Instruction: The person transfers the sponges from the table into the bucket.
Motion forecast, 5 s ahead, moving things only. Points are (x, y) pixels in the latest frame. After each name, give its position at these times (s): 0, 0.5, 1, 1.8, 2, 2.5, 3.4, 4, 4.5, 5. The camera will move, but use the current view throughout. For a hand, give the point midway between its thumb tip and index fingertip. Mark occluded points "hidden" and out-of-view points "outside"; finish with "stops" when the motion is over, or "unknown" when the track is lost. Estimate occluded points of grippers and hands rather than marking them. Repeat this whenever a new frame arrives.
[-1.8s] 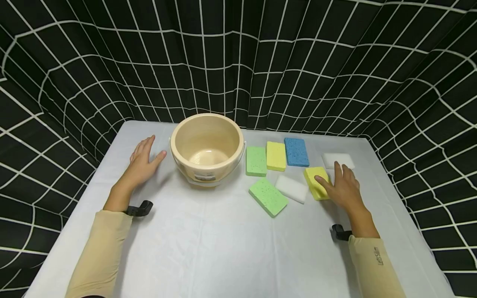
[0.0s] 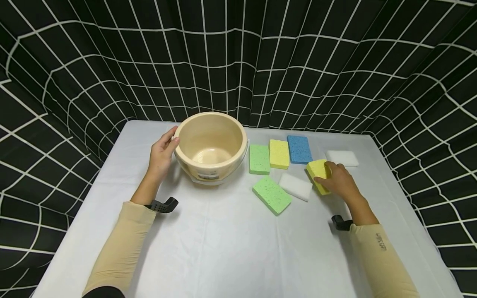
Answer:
yellow sponge: (320, 176) (317, 158) (299, 138) (256, 123) (246, 121) (220, 123) (207, 146) (207, 150) (208, 150) (210, 156)
right hand: (326, 171) (321, 153) (301, 134) (257, 121) (248, 119) (220, 121) (207, 145) (207, 150) stops

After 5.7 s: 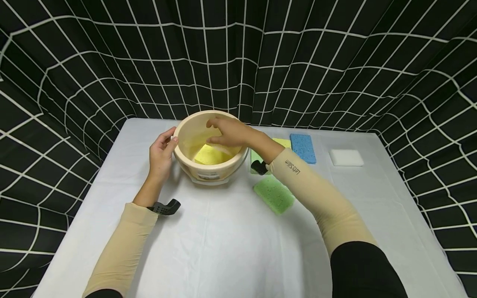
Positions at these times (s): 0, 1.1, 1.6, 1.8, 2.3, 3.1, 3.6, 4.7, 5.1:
white sponge: (347, 157) (347, 157) (347, 157) (347, 157) (347, 157) (346, 157) (345, 158) (330, 146) (320, 133)
right hand: (212, 134) (290, 115) (314, 125) (320, 129) (332, 141) (344, 154) (344, 158) (329, 139) (318, 127)

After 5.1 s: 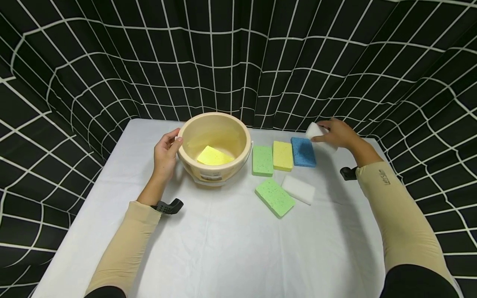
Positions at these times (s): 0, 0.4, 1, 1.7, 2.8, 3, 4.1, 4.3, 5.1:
white sponge: (321, 136) (308, 125) (283, 118) (250, 113) (216, 131) (214, 135) (213, 148) stops
right hand: (319, 131) (306, 122) (281, 112) (246, 108) (211, 129) (210, 134) (210, 149) stops

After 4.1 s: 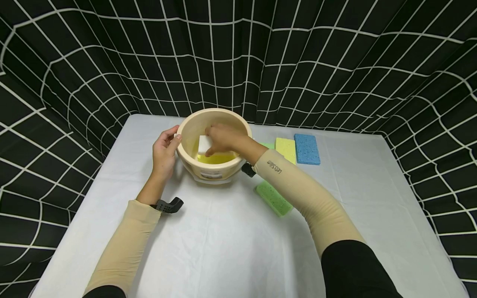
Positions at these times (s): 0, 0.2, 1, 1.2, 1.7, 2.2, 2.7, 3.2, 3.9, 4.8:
right hand: (211, 147) (211, 147) (213, 149) (212, 149) (207, 137) (223, 113) (255, 103) (281, 108) (301, 122) (308, 140)

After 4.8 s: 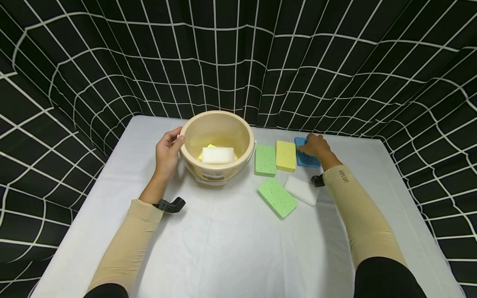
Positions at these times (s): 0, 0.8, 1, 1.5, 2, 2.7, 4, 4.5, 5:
blue sponge: (308, 152) (308, 152) (308, 152) (307, 152) (308, 149) (307, 138) (275, 119) (258, 115) (239, 114)
right hand: (309, 143) (309, 146) (309, 146) (309, 146) (313, 140) (310, 129) (277, 113) (258, 112) (238, 112)

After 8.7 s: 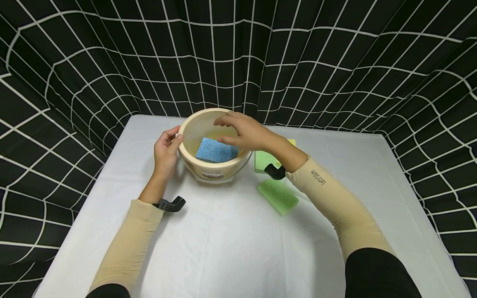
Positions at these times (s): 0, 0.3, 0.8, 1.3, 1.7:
right hand: (221, 133) (241, 135) (264, 146) (269, 164) (268, 176)

